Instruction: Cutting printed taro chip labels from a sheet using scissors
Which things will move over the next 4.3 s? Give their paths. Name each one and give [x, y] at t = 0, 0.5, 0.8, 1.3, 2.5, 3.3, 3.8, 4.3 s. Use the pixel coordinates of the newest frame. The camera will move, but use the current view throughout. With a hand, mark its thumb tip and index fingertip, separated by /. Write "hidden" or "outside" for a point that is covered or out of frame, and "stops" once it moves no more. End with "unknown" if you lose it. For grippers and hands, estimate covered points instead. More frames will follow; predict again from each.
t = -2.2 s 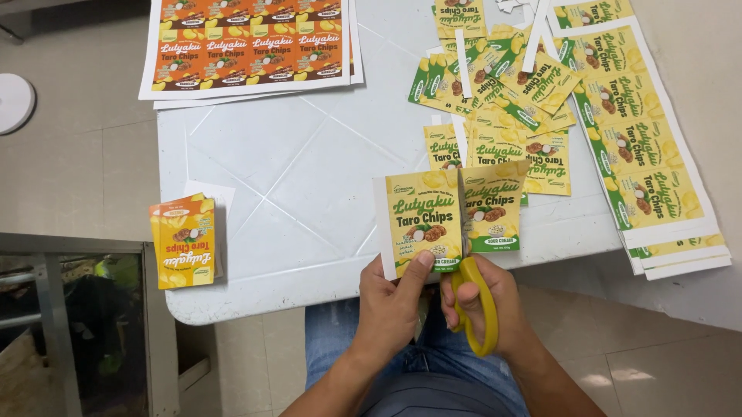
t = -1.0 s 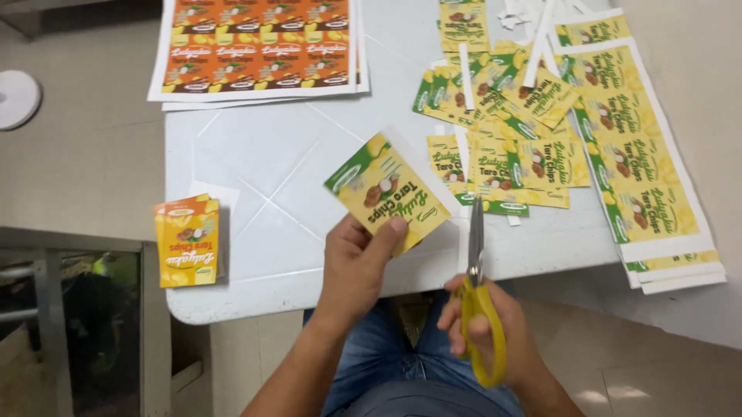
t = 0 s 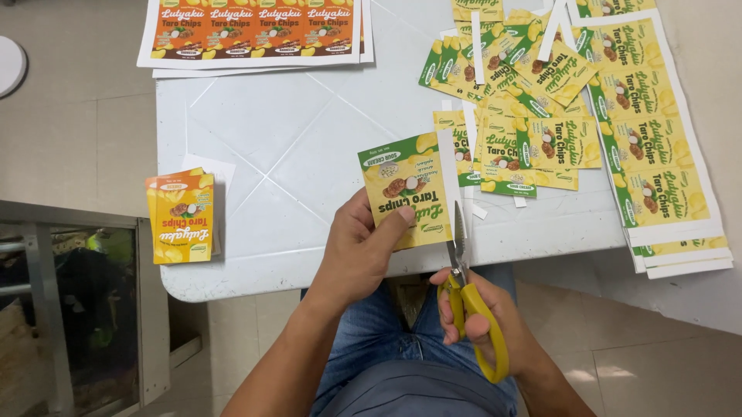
yellow-green taro chips label: [408, 192] [411, 192] [410, 192] [412, 190] [412, 189] [423, 205] [425, 204] [433, 219]
left hand: [410, 209]/[419, 191] [412, 211]/[421, 190] [412, 211]/[420, 192] [410, 211]/[415, 190] [412, 210]/[419, 188] [420, 223]/[426, 204] [422, 222]/[429, 204] [428, 238]/[435, 220]
right hand: [477, 324]/[431, 282] [474, 323]/[430, 282] [473, 323]/[429, 281] [464, 320]/[428, 281] [444, 313]/[434, 284] [467, 310]/[435, 279] [446, 297]/[437, 278] [469, 305]/[442, 290]

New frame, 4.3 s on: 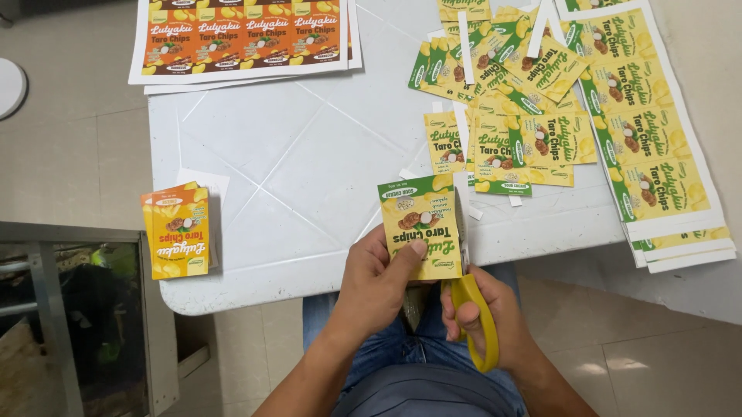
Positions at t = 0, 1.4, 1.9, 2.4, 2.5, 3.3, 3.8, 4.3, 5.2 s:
yellow-handled scissors: [465, 266] [455, 256] [565, 276] [569, 249] [557, 250] [592, 316] [589, 315] [583, 320] [596, 324]
yellow-green taro chips label: [420, 227] [403, 219] [610, 86] outside outside [536, 40] [447, 29] stops
yellow-green taro chips label: [548, 67] [548, 67] [548, 67] [548, 67] [548, 67] [579, 83] [516, 77] [481, 79] [449, 84]
left hand: [422, 242]/[429, 224] [400, 233]/[394, 225] [501, 143]/[475, 122] [327, 80]/[320, 75] [406, 96]/[403, 86] [558, 112]/[534, 88] [591, 118]/[574, 84] [594, 90]/[569, 58] [628, 150]/[603, 142]
right hand: [466, 309]/[440, 293] [468, 290]/[438, 284] [578, 322]/[525, 280] [565, 287]/[531, 254] [559, 279]/[525, 252] [580, 337]/[557, 313] [575, 339]/[555, 314] [563, 345]/[554, 321] [578, 344]/[566, 320]

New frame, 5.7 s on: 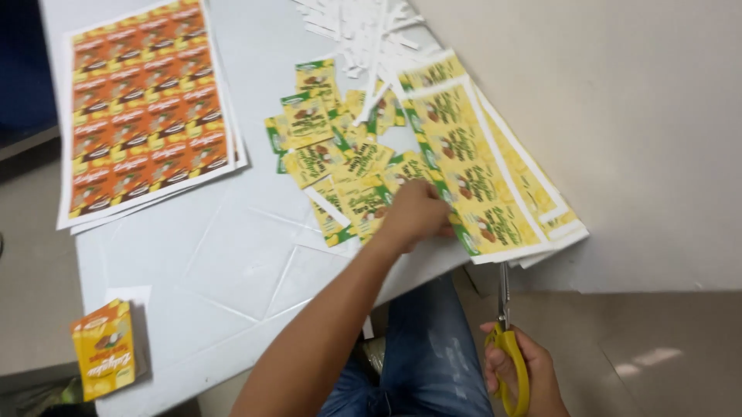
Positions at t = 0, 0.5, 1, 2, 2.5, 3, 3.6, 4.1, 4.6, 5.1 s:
yellow-handled scissors: [504, 324] [509, 325] [460, 306] [354, 332] [378, 316] [343, 312] stops
strip of four yellow-green labels: [475, 171] [494, 185] [373, 200] [217, 263] [183, 291] [207, 298] [207, 301] stops
left hand: [445, 207]/[434, 212] [459, 216]/[445, 220] [323, 201]/[332, 194] [228, 293]/[241, 275] [195, 292]/[233, 276] [231, 302]/[251, 311] [238, 308]/[258, 314] [238, 310]/[256, 322] [241, 312]/[257, 318] [241, 312]/[260, 316]
right hand: [489, 348]/[482, 328] [495, 351]/[483, 322] [460, 342]/[439, 315] [356, 369]/[345, 343] [383, 352]/[372, 340] [342, 355]/[333, 325] [346, 354]/[333, 323] [345, 355]/[333, 323] [345, 356]/[335, 323] [345, 359]/[339, 328]

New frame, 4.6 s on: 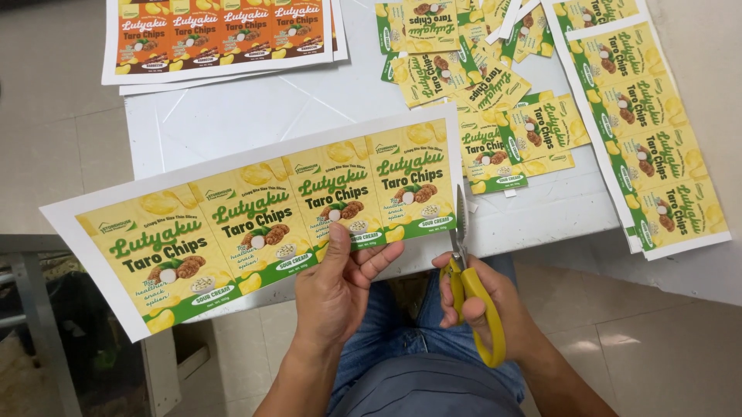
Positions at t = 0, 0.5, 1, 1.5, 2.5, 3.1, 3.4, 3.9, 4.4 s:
yellow-handled scissors: [460, 257] [460, 257] [459, 256] [458, 260] [473, 257] [475, 262] [480, 259] [475, 257] [475, 252]
strip of four yellow-green labels: [288, 211] [288, 211] [288, 211] [292, 218] [296, 239] [298, 240] [305, 253] [305, 255] [302, 260]
left hand: [341, 229]/[358, 240] [341, 229]/[359, 239] [341, 230]/[360, 235] [345, 235]/[354, 250] [352, 253]/[370, 241] [349, 253]/[359, 236] [355, 267]/[355, 238] [357, 270]/[376, 253] [356, 274]/[377, 258]
right hand: [472, 308]/[432, 265] [464, 309]/[434, 270] [453, 308]/[435, 270] [461, 303]/[435, 275] [454, 293]/[440, 266] [481, 315]/[436, 276] [481, 303]/[447, 282] [459, 291]/[444, 274] [475, 298]/[438, 266]

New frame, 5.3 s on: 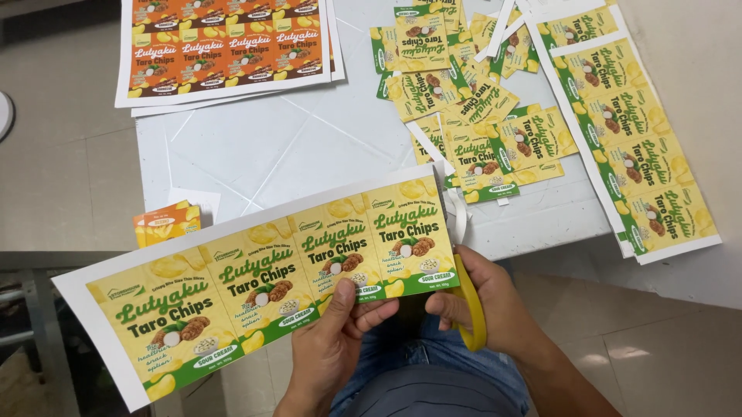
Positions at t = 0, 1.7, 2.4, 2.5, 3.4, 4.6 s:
yellow-handled scissors: [458, 257] hidden [439, 286] [441, 280] stops
strip of four yellow-green labels: [294, 273] [244, 132] [323, 138] [329, 133] stops
left hand: [346, 285]/[361, 266] [261, 199]/[228, 178] [307, 186]/[274, 153] [316, 188]/[286, 155] [322, 192]/[289, 161] [323, 194]/[289, 160]

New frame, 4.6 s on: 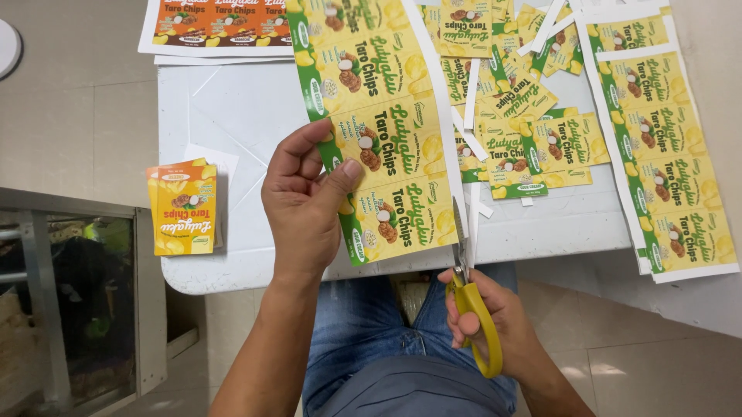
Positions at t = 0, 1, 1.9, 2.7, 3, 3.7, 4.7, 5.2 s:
yellow-handled scissors: [461, 273] [467, 273] [468, 272] [473, 276] [473, 275] [479, 279] [485, 288] [489, 297]
strip of four yellow-green labels: [373, 107] [395, 117] [395, 117] [402, 134] [403, 137] [409, 158] [413, 173] [415, 173]
left hand: [357, 167]/[326, 127] [364, 162]/[349, 123] [368, 163]/[352, 123] [378, 178]/[365, 139] [379, 182]/[367, 142] [386, 199]/[377, 159] [391, 212]/[384, 174] [393, 213]/[386, 174]
right hand: [452, 319]/[437, 280] [471, 319]/[442, 282] [457, 318]/[445, 281] [461, 319]/[446, 280] [460, 314]/[450, 291] [467, 319]/[450, 292] [447, 320]/[450, 270] [453, 313]/[451, 273]

